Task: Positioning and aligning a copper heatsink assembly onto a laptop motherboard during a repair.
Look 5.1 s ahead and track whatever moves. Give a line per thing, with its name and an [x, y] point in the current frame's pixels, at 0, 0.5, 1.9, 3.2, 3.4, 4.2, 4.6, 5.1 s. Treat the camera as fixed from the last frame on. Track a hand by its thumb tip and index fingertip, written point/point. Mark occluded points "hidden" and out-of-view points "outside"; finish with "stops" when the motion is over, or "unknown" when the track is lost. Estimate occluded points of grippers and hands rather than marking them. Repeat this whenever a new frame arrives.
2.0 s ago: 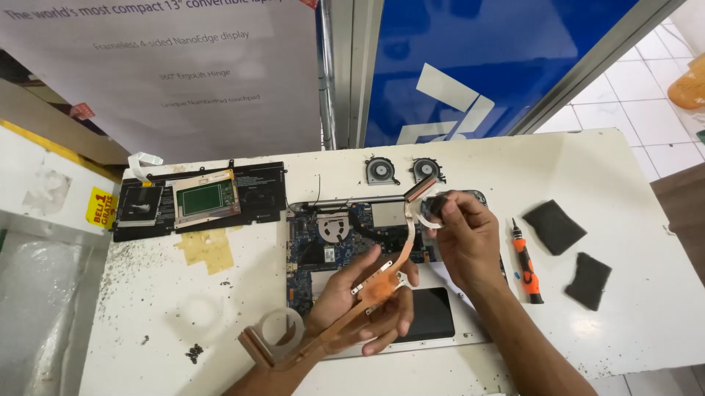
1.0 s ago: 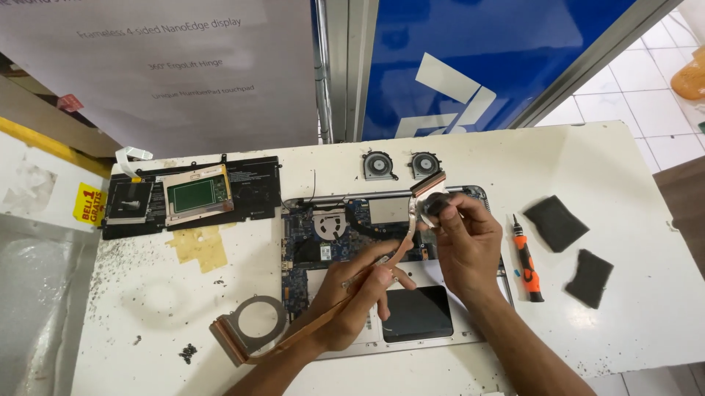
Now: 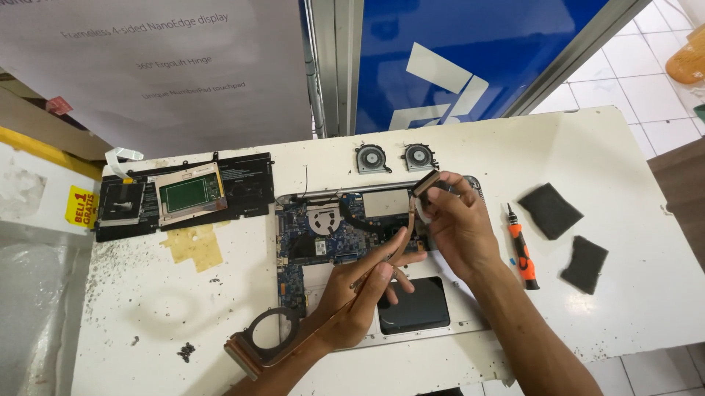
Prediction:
left hand: [386, 267]/[405, 226] [386, 266]/[402, 226] [380, 271]/[394, 226] [373, 256]/[395, 223] [378, 262]/[400, 228] [379, 265]/[395, 226] [373, 259]/[389, 221] [376, 259]/[392, 221]
right hand: [429, 194]/[441, 181] [419, 198]/[431, 186] [423, 201]/[417, 196] [445, 198]/[445, 191] [428, 196]/[424, 191] [436, 201]/[436, 187] [426, 199]/[440, 196] [430, 194]/[427, 188]

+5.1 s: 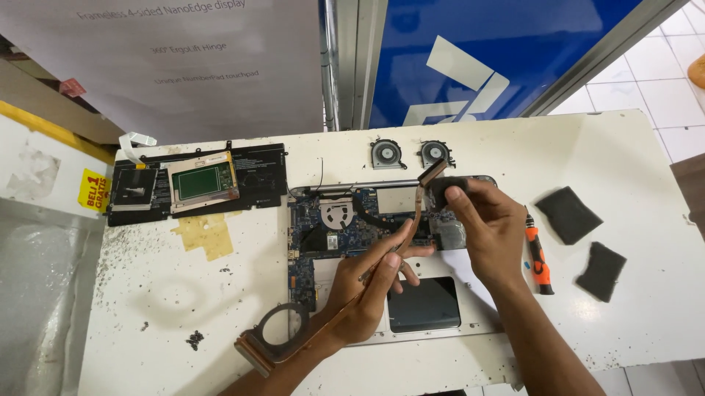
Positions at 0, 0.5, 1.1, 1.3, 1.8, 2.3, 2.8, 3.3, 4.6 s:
small black sponge piece: [446, 189] [471, 182] [464, 187] [460, 183] [434, 195] [438, 189] [445, 189] [440, 193] [462, 187]
left hand: [395, 257]/[411, 218] [391, 256]/[408, 219] [392, 260]/[409, 221] [396, 260]/[412, 221] [394, 259]/[411, 222] [394, 257]/[411, 221] [397, 263]/[416, 226] [396, 263]/[416, 228] [398, 268]/[423, 232]
right hand: [450, 192]/[447, 185] [474, 189]/[470, 175] [475, 185]/[483, 188] [464, 186]/[476, 183] [441, 194]/[444, 191] [444, 195]/[440, 191] [451, 190]/[447, 190] [467, 192]/[444, 194] [489, 184]/[463, 190]

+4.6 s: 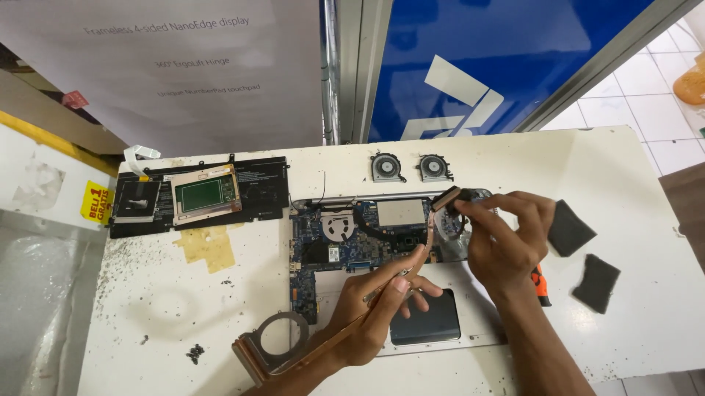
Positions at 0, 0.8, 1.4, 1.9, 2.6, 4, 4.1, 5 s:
small black sponge piece: [462, 200] [437, 217] [443, 216] [449, 220] [460, 206] [447, 223] [453, 221] [441, 211]
right hand: [488, 198]/[463, 204] [466, 212]/[440, 218] [475, 210]/[444, 217] [480, 212]/[451, 224] [498, 199]/[463, 209] [462, 227]/[456, 239] [479, 221]/[453, 227] [458, 207]/[446, 212]

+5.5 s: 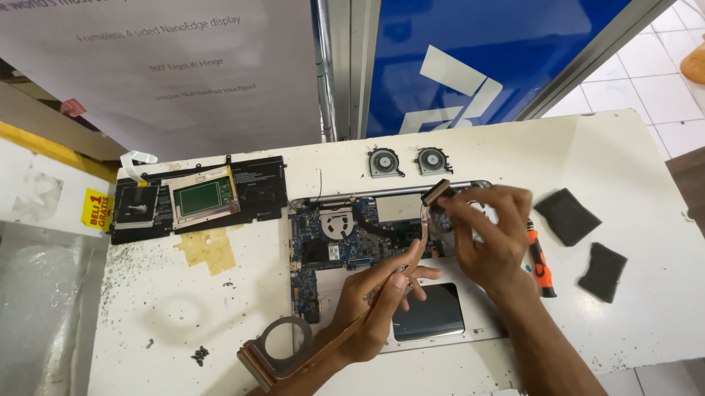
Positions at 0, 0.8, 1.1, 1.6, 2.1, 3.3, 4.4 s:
right hand: [462, 198]/[447, 203] [461, 201]/[445, 207] [451, 204]/[436, 209] [453, 198]/[442, 201] [459, 194]/[445, 196] [453, 202]/[436, 209] [477, 198]/[444, 210]

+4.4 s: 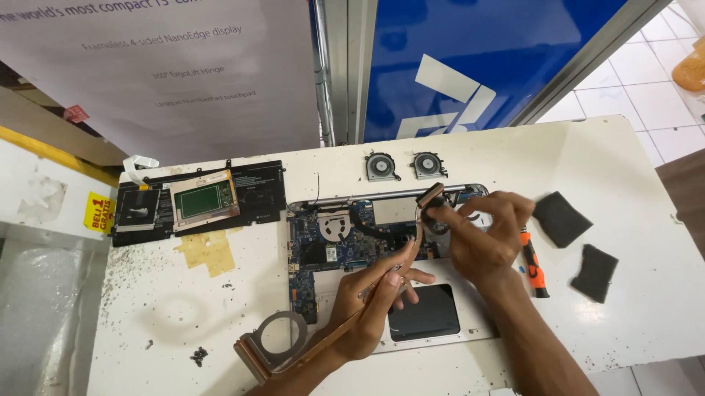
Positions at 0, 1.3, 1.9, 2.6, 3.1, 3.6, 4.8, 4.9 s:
small black sponge piece: [434, 208] [434, 219] [450, 202] [439, 207] [449, 200] [428, 210] [449, 201] [441, 206]
left hand: [395, 275]/[413, 240] [396, 281]/[417, 244] [394, 278]/[417, 247] [393, 277]/[412, 241] [394, 278]/[415, 242] [391, 273]/[411, 239] [399, 279]/[423, 262] [394, 276]/[425, 271]
right hand: [467, 199]/[435, 211] [460, 212]/[437, 224] [491, 200]/[448, 205] [481, 205]/[440, 210] [486, 195]/[457, 200] [452, 205]/[429, 214] [462, 198]/[456, 190] [455, 205]/[450, 197]

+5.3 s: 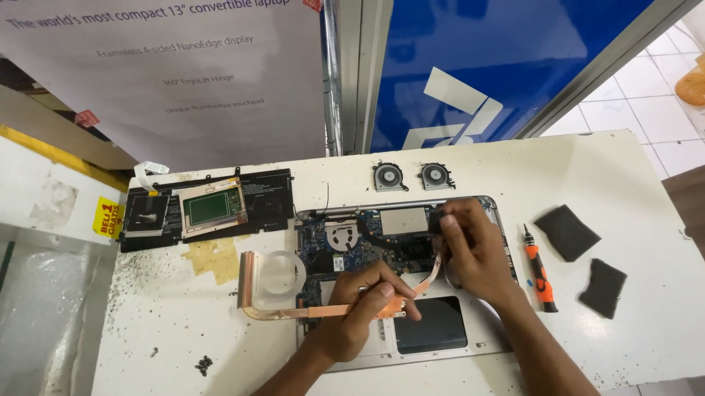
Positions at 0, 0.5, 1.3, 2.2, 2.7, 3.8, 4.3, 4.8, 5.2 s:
copper heatsink assembly: [381, 306] [409, 313] [356, 302] [333, 261] [325, 261] [332, 276] [337, 289] [345, 299] [350, 298]
small black sponge piece: [437, 221] [475, 195] [431, 245] [439, 243] [402, 247] [413, 251] [420, 236] [414, 242] [421, 235]
left hand: [391, 284]/[411, 298] [436, 334]/[414, 314] [338, 274]/[363, 289] [364, 240]/[400, 256] [350, 241]/[383, 244] [356, 252]/[385, 269] [364, 261]/[393, 269] [369, 271]/[402, 268] [375, 270]/[408, 267]
right hand: [447, 220]/[443, 219] [486, 194]/[485, 198] [436, 233]/[432, 242] [454, 245]/[455, 240] [411, 255]/[406, 248] [423, 250]/[419, 252] [435, 232]/[428, 232] [419, 241]/[420, 242] [432, 230]/[428, 229]

